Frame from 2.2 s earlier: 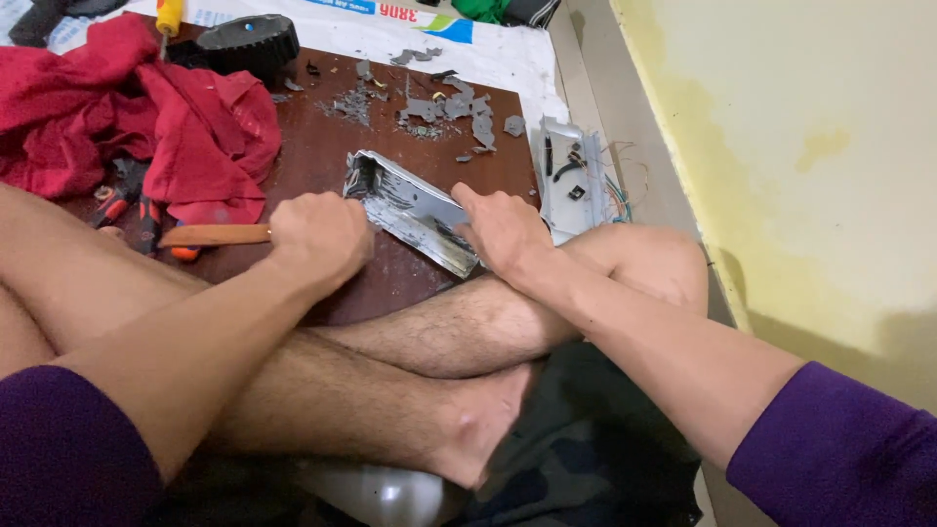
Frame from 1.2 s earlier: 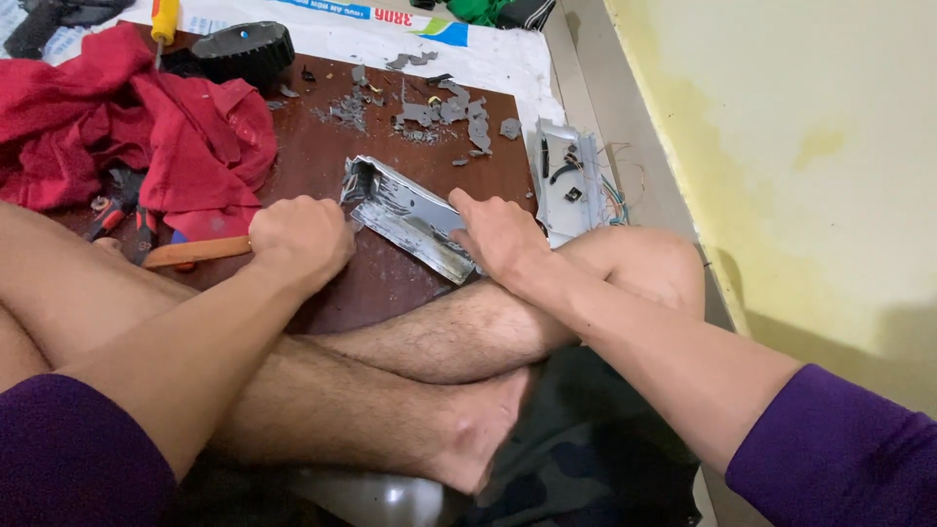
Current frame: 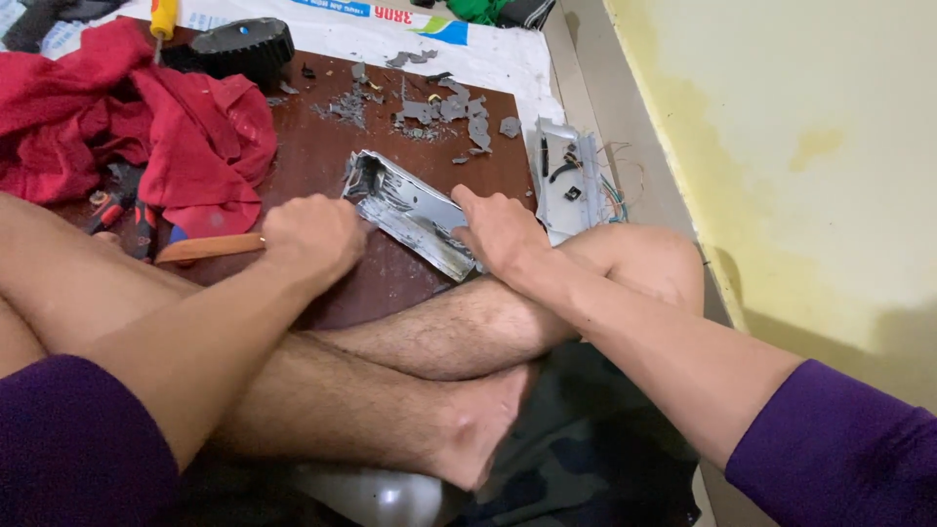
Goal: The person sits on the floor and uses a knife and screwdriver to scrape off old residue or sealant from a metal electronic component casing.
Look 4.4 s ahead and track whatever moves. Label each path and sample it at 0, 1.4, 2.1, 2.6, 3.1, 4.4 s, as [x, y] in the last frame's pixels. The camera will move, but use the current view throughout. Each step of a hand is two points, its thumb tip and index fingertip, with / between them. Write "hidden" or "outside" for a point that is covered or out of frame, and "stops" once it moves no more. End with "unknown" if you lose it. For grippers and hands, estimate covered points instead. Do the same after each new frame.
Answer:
gray metal casing: [413, 214] [411, 207] [411, 204] [446, 195] [396, 212] [406, 204]
wooden-handled knife: [246, 243] [279, 258] [278, 254] [243, 238] [218, 256] [264, 264]
left hand: [345, 228]/[334, 234] [396, 249]/[368, 254] [395, 246]/[364, 253] [367, 202]/[346, 203] [342, 214]/[331, 214] [362, 254]/[365, 247]
right hand: [460, 236]/[467, 216] [464, 231]/[469, 212] [462, 230]/[468, 210] [436, 233]/[445, 230] [439, 199]/[431, 154] [432, 198]/[446, 207]

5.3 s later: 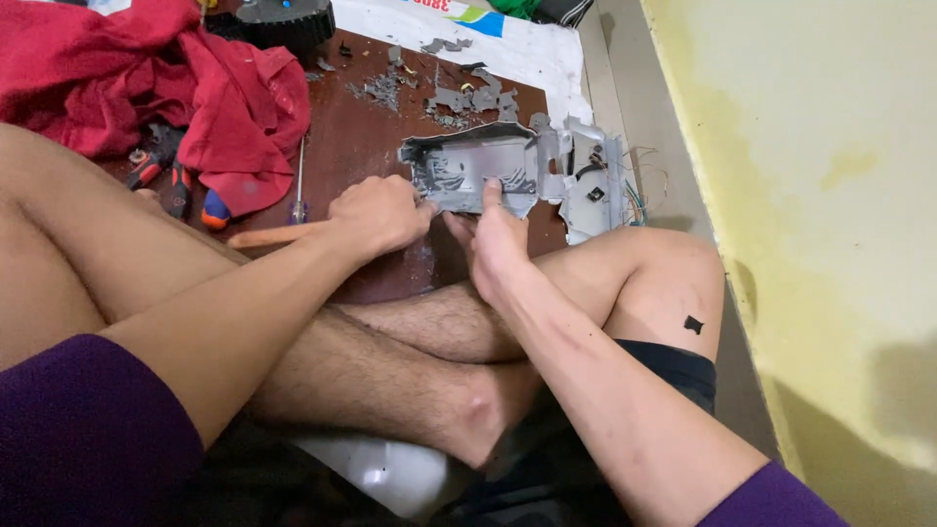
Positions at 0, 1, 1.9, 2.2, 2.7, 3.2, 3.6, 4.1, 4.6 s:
wooden-handled knife: [300, 233] [314, 237] [316, 243] [317, 238] [321, 231] stops
left hand: [424, 206]/[410, 216] [431, 213]/[413, 221] [434, 213]/[423, 225] [434, 207]/[424, 224] [439, 204]/[428, 218] [439, 205]/[428, 218] [439, 207]/[429, 221] [435, 204]/[426, 217] [444, 202]/[437, 214]
right hand: [500, 176]/[504, 202] [490, 173]/[492, 199] [466, 168]/[473, 197] [487, 182]/[494, 206] [466, 173]/[482, 199] stops

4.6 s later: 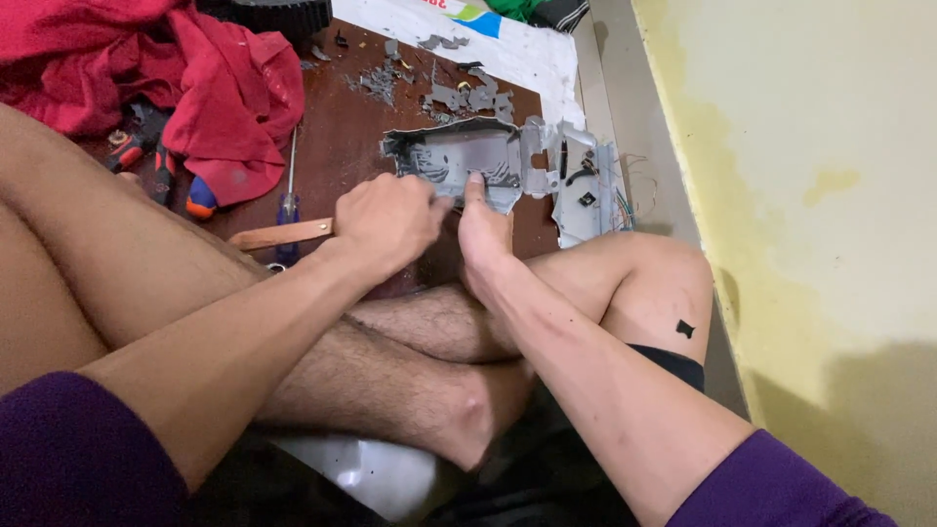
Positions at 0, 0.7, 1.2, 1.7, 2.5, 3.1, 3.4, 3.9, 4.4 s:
gray metal casing: [463, 162] [462, 162] [465, 163] [464, 163] [466, 170] [457, 170] [442, 164] [351, 200] [423, 235]
wooden-handled knife: [313, 228] [308, 228] [303, 234] [282, 223] [241, 199] [254, 202] stops
blue-handled screwdriver: [290, 196] [290, 196] [290, 196] [290, 196] [300, 176] [306, 163] [346, 192] hidden hidden
left hand: [436, 203]/[428, 215] [427, 203]/[414, 213] [419, 211]/[393, 215] [377, 192]/[357, 201] [330, 157]/[326, 159] [318, 226]/[277, 201] [344, 220]/[326, 246] [354, 220]/[376, 215] [390, 232]/[374, 234]
right hand: [464, 179]/[475, 204] [464, 171]/[473, 203] [471, 179]/[479, 204] [480, 169]/[486, 193] [483, 177]/[485, 198] [460, 184]/[459, 210] [430, 181]/[430, 199] [412, 276]/[384, 220] [440, 191]/[393, 208]

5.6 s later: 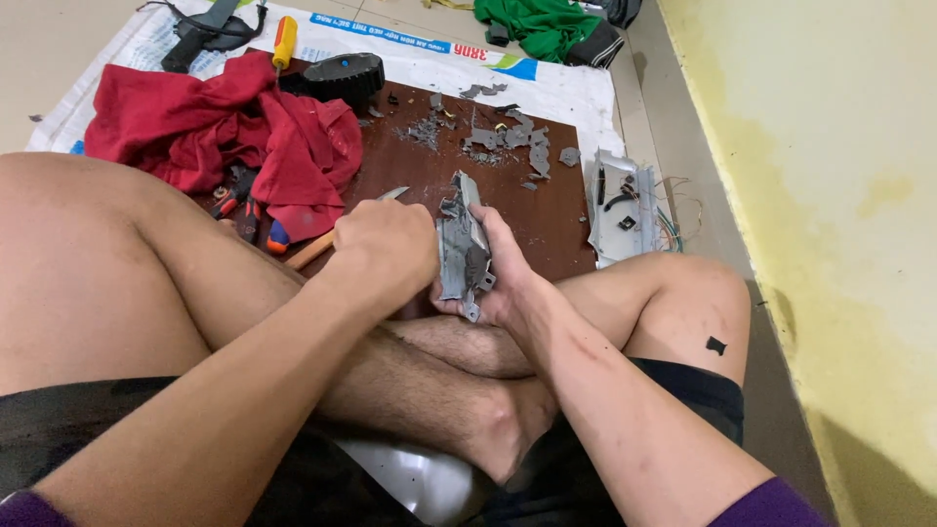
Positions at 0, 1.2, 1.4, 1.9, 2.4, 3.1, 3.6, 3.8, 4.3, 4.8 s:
gray metal casing: [463, 246] [461, 254] [461, 257] [468, 248] [465, 250] [469, 251] [460, 255] [484, 251] [490, 242] [491, 242]
wooden-handled knife: [322, 243] [322, 243] [322, 243] [322, 243] [322, 243] [322, 243] [322, 243] [322, 243] [322, 243] [388, 195]
blue-handled screwdriver: hidden hidden hidden hidden hidden hidden hidden hidden [387, 228] [413, 221]
left hand: [405, 253]/[406, 251] [409, 236]/[401, 237] [420, 235]/[411, 233] [420, 254]/[416, 250] [418, 239]/[409, 235] [418, 272]/[410, 278] [411, 252]/[408, 253] [387, 249]/[390, 250] [375, 234]/[339, 224] [371, 210]/[362, 204]
right hand: [468, 201]/[447, 237] [467, 207]/[445, 253] [467, 212]/[441, 258] [475, 199]/[451, 239] [474, 207]/[445, 247] [478, 208]/[454, 238] [467, 212]/[446, 246] [487, 207]/[463, 240] [495, 196]/[466, 238] [496, 195]/[468, 246]

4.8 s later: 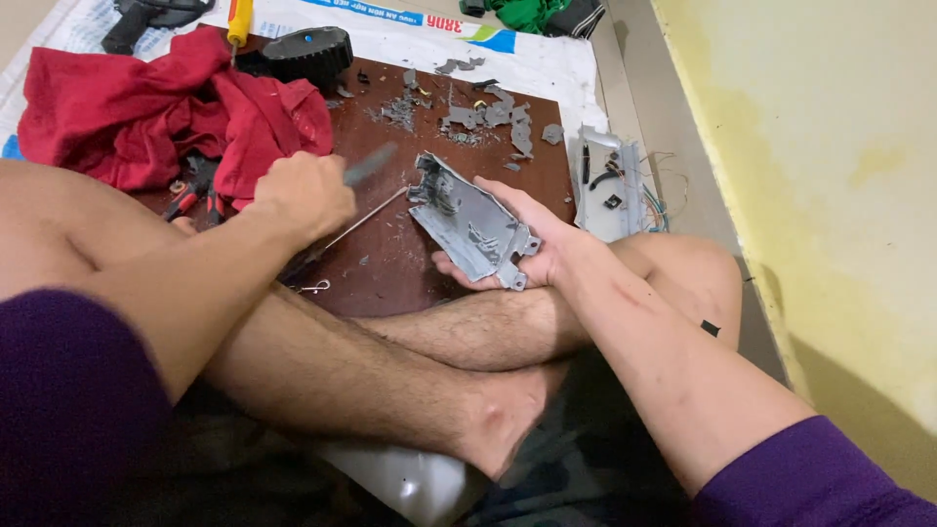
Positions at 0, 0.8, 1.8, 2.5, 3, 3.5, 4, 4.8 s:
gray metal casing: [468, 222] [460, 217] [461, 214] [451, 219] [450, 216] [451, 217] [448, 216] [491, 177]
wooden-handled knife: [356, 174] [268, 199] [254, 214] [248, 208] [256, 189] [251, 199] [251, 203] [345, 185]
left hand: [339, 191]/[330, 185] [395, 223]/[361, 219] [388, 211]/[353, 213] [389, 220]/[341, 219] [398, 220]/[366, 212] [406, 221]/[361, 211] [405, 224]/[361, 216] [376, 192]/[379, 190]
right hand: [473, 172]/[444, 227] [460, 171]/[445, 235] [472, 169]/[439, 225] [454, 171]/[440, 237] [445, 168]/[442, 234] [446, 170]/[442, 237] [445, 168]/[439, 235] [578, 127]/[526, 168]

